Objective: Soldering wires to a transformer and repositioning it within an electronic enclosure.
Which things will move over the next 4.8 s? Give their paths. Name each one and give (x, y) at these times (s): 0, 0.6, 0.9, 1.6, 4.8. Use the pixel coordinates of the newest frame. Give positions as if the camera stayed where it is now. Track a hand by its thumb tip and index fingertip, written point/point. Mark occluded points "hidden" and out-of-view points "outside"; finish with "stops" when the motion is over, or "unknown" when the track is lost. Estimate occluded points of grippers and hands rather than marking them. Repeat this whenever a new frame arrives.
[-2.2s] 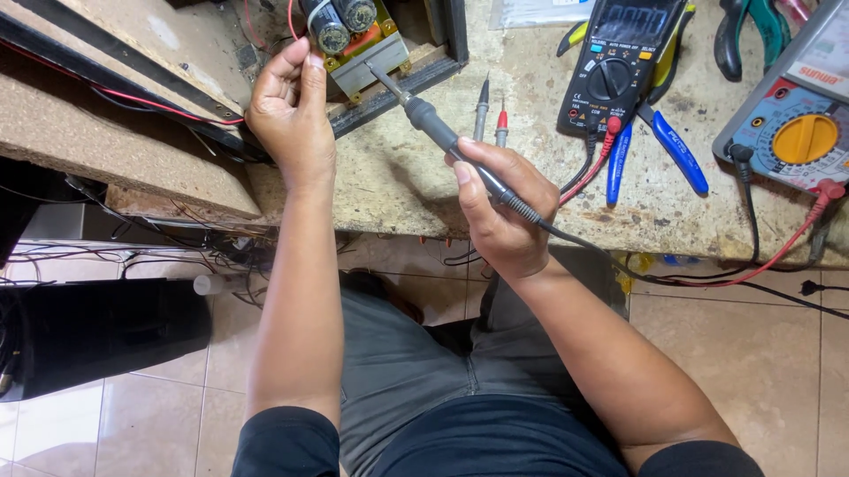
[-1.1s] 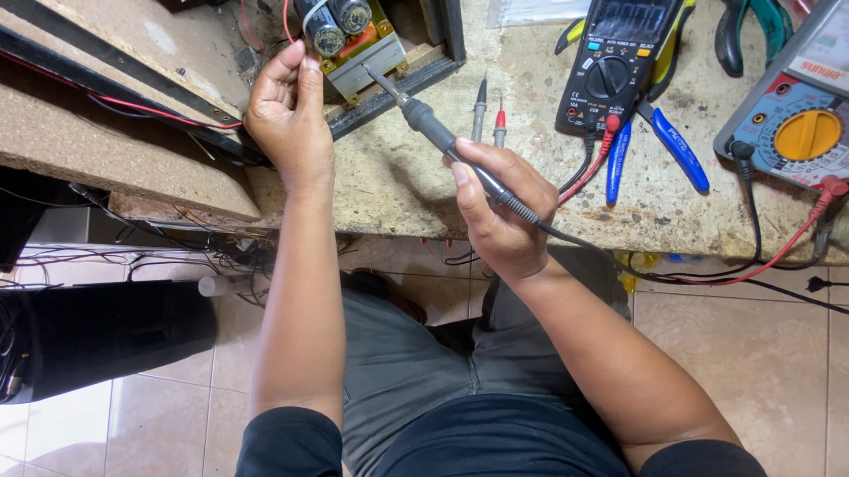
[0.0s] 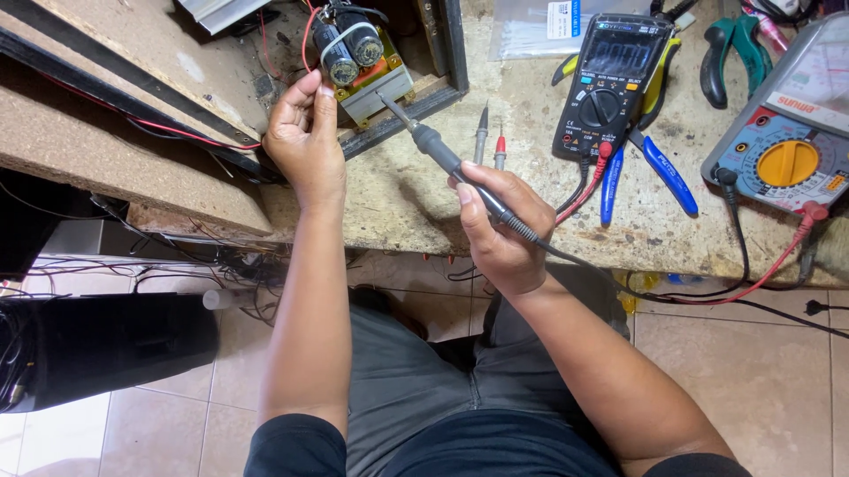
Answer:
gray soldering iron: (456, 170) (456, 170) (464, 168) (539, 194) (438, 154)
left hand: (326, 89)/(315, 76) (326, 91)/(314, 75) (324, 87)/(317, 73) (400, 28)/(392, 29) (397, 134)/(399, 135)
right hand: (464, 190)/(465, 168) (463, 189)/(464, 167) (474, 189)/(475, 166) (551, 226)/(555, 202) (439, 173)/(438, 157)

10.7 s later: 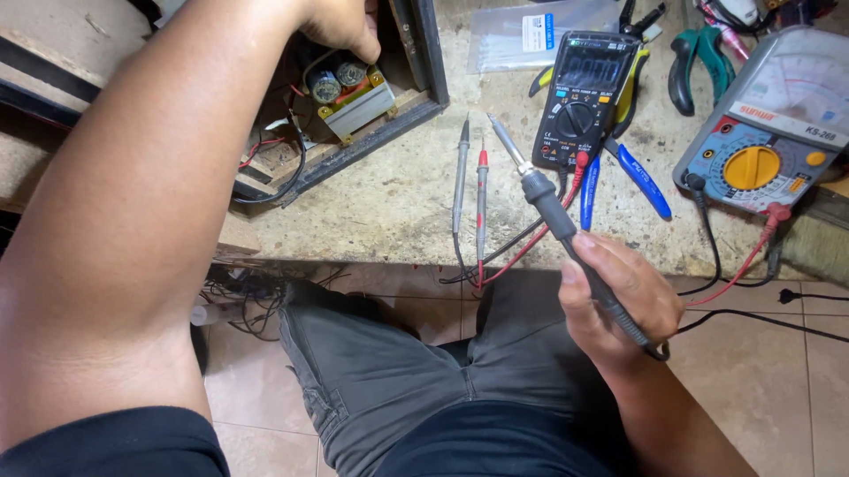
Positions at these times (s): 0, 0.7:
gray soldering iron: (570, 238) (649, 270)
right hand: (574, 265)/(580, 244) (650, 303)/(664, 279)

